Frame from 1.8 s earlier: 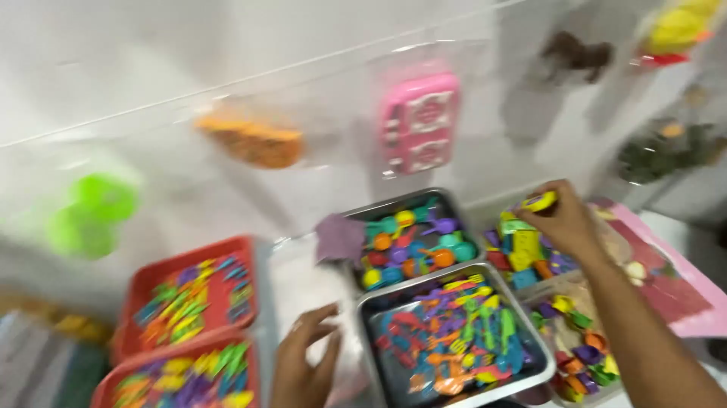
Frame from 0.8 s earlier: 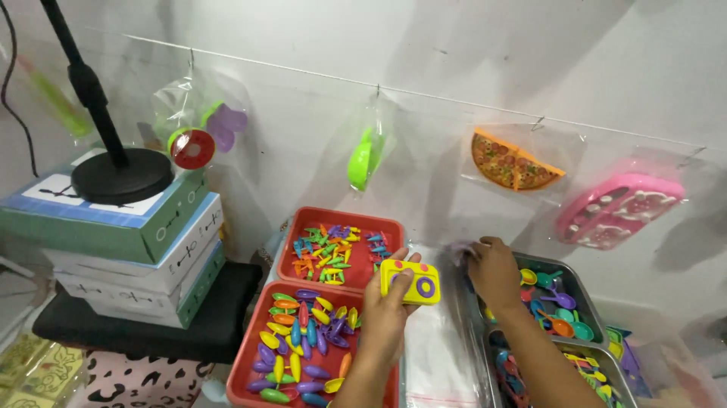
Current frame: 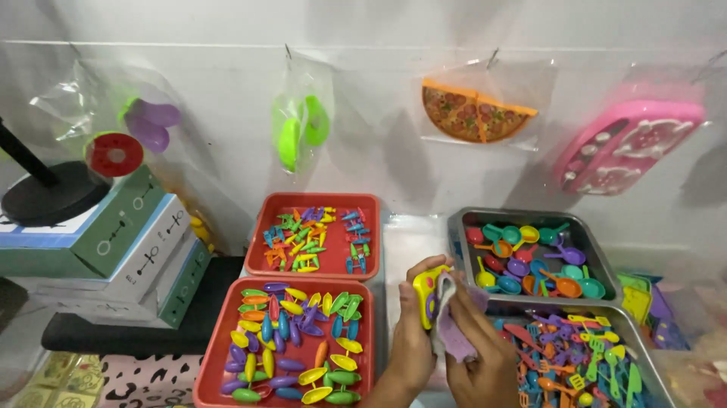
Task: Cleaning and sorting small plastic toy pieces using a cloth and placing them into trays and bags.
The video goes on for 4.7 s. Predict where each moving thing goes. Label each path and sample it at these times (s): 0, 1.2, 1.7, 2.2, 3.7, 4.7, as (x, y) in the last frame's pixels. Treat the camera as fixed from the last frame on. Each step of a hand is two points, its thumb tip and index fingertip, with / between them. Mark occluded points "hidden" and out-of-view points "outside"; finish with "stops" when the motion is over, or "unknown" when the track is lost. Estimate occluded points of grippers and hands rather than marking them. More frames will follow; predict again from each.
yellow toy stove with purple burners: (431, 295) (425, 310) (401, 302) (438, 304) (426, 333) hidden
purple and grey cloth: (456, 320) (471, 322) (443, 348) (454, 352) (464, 312) (439, 316)
left hand: (397, 287)/(443, 261) (422, 298)/(449, 289) (355, 268)/(390, 242) (404, 296)/(458, 265) (447, 302)/(454, 275) (409, 285)/(420, 269)
right hand: (455, 356)/(447, 297) (459, 330)/(457, 297) (428, 354)/(426, 323) (441, 349)/(440, 323) (464, 337)/(459, 303) (450, 334)/(432, 314)

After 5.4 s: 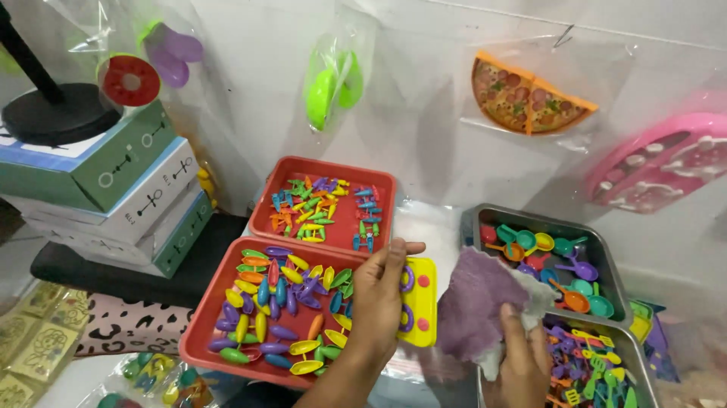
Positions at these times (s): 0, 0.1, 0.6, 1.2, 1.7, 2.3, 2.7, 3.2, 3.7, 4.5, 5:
yellow toy stove with purple burners: (418, 301) (419, 302) (462, 286) (443, 277) (426, 280) (436, 278) (432, 278) (480, 290) (471, 315) hidden hidden
purple and grey cloth: (488, 306) (479, 322) (472, 344) (463, 331) (435, 342) (440, 344) (429, 342) (460, 336) (487, 320) (449, 304) (461, 299)
left hand: (393, 243)/(421, 249) (399, 247)/(423, 251) (464, 298)/(442, 244) (446, 288)/(444, 246) (395, 254)/(436, 238) (408, 263)/(443, 247) (408, 271)/(437, 247) (444, 311)/(484, 276) (475, 321)/(478, 279) (427, 283)/(455, 254) (434, 295)/(455, 274)
right hand: (496, 334)/(518, 303) (464, 349)/(488, 316) (474, 361)/(468, 338) (452, 366)/(465, 319) (446, 377)/(430, 311) (435, 368)/(441, 306) (436, 355)/(423, 311) (456, 341)/(466, 313) (485, 324)/(491, 290) (446, 346)/(449, 295) (445, 343)/(455, 284)

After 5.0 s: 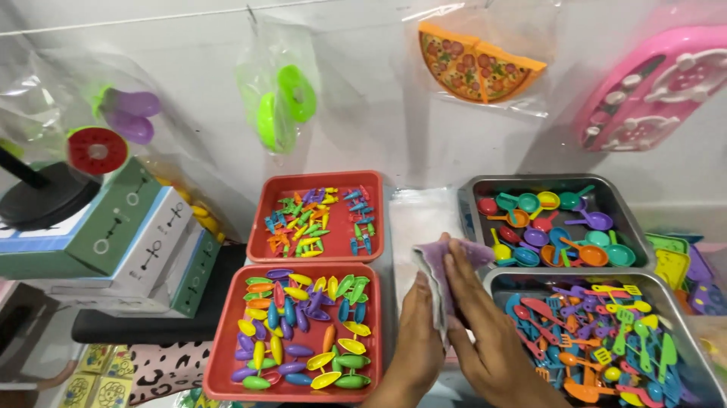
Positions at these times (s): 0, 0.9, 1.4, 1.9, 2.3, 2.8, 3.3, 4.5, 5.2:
yellow toy stove with purple burners: hidden (418, 271) (402, 276) (384, 281) (389, 280) (396, 280) hidden (411, 283) (422, 268)
purple and grey cloth: (448, 279) (422, 311) (437, 284) (409, 315) (431, 293) (413, 326) (436, 286) (490, 280) (492, 300)
left hand: (421, 282)/(443, 253) (379, 258)/(428, 230) (398, 278)/(433, 240) (337, 252)/(375, 240) (385, 257)/(449, 238) (354, 250)/(400, 240) (373, 271)/(432, 232) (413, 256)/(398, 229) (409, 261)/(416, 225)
right hand: (444, 325)/(437, 266) (432, 353)/(419, 320) (443, 328)/(436, 277) (418, 362)/(410, 327) (422, 352)/(428, 285) (420, 359)/(407, 334) (426, 350)/(430, 280) (501, 276)/(498, 263) (494, 291)/(492, 271)

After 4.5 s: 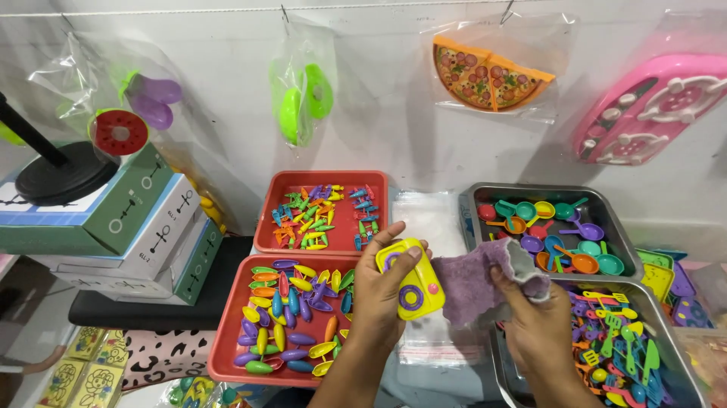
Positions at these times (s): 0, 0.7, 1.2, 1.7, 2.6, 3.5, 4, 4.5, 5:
yellow toy stove with purple burners: (411, 279) (423, 264) (440, 260) (450, 271) (462, 274) (447, 284) (451, 288) (442, 278) (439, 278)
purple and grey cloth: (486, 281) (487, 301) (459, 305) (462, 297) (484, 295) (488, 301) (474, 307) (463, 310) (460, 307)
left hand: (415, 252)/(402, 226) (412, 256)/(419, 224) (416, 259)/(449, 234) (433, 263)/(455, 236) (455, 276)/(464, 244) (438, 267)/(455, 247) (447, 273)/(461, 257) (429, 268)/(453, 247) (424, 262)/(450, 250)
right hand: (497, 278)/(495, 266) (489, 292)/(488, 273) (458, 335)/(442, 290) (467, 321)/(450, 280) (473, 309)/(466, 270) (482, 298)/(479, 264) (482, 306)/(465, 272) (474, 329)/(449, 285) (469, 320)/(447, 282)

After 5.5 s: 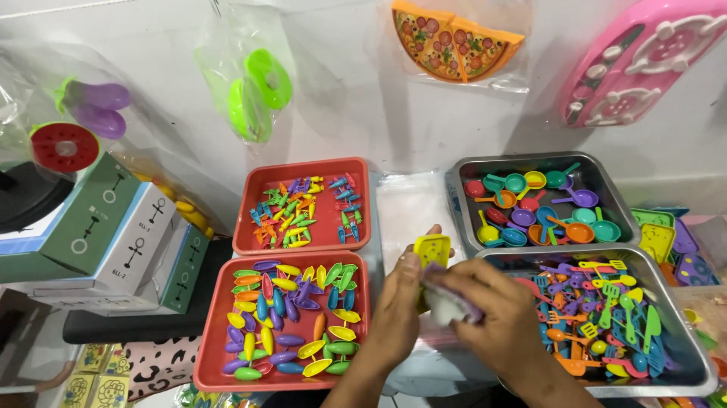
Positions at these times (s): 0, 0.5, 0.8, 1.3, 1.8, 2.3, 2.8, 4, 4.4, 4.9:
yellow toy stove with purple burners: (431, 263) (407, 263) (414, 259) (424, 268) (405, 265) (405, 261) (404, 265) (437, 258) (413, 276) (415, 277)
purple and grey cloth: (448, 298) (471, 295) (436, 302) (459, 287) (444, 309) (434, 324) (471, 325) (449, 303) (461, 306) (496, 250)
left hand: (411, 258)/(440, 232) (385, 243)/(415, 227) (391, 253)/(424, 223) (399, 262)/(429, 226) (378, 257)/(414, 222) (383, 260)/(415, 221) (382, 256)/(412, 216) (410, 257)/(441, 248) (412, 252)/(400, 225) (399, 252)/(401, 233)
right hand: (455, 320)/(429, 278) (471, 271)/(467, 254) (445, 322)/(420, 286) (458, 307)/(453, 266) (457, 335)/(437, 288) (445, 349)/(416, 303) (454, 329)/(454, 287) (459, 316)/(435, 282) (444, 289)/(448, 252) (516, 260)/(504, 237)

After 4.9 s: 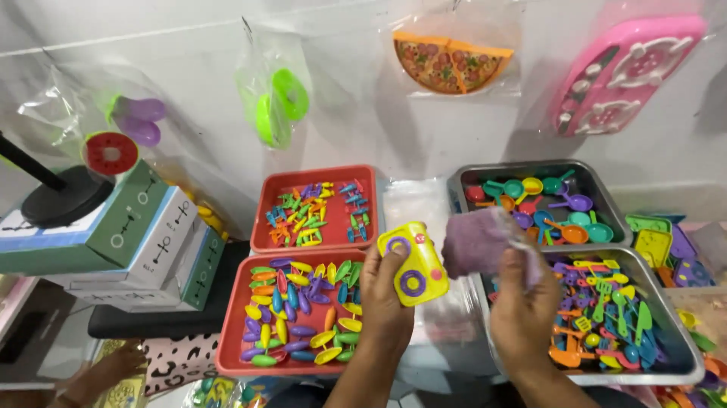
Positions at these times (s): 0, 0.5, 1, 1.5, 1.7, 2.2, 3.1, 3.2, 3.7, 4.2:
yellow toy stove with purple burners: (412, 264) (394, 261) (375, 258) (416, 318) (370, 261) (372, 262) (445, 253) stops
purple and grey cloth: (486, 244) (443, 252) (403, 278) (425, 264) (398, 291) (428, 276) (485, 271) (477, 257) (485, 252) (458, 249)
left hand: (399, 248)/(401, 231) (386, 260)/(417, 232) (346, 244)/(393, 219) (380, 249)/(423, 227) (340, 245)/(391, 218) (370, 238)/(368, 211) (487, 268)/(474, 236) (478, 260)/(470, 241) (478, 271)/(478, 250) (466, 268)/(452, 244)
right hand: (504, 252)/(494, 233) (414, 291)/(406, 241) (410, 319)/(394, 290) (415, 296)/(403, 263) (401, 323)/(382, 288) (444, 287)/(432, 271) (494, 268)/(477, 224) (486, 266)/(473, 229) (500, 244)/(501, 232) (516, 229)/(478, 222)

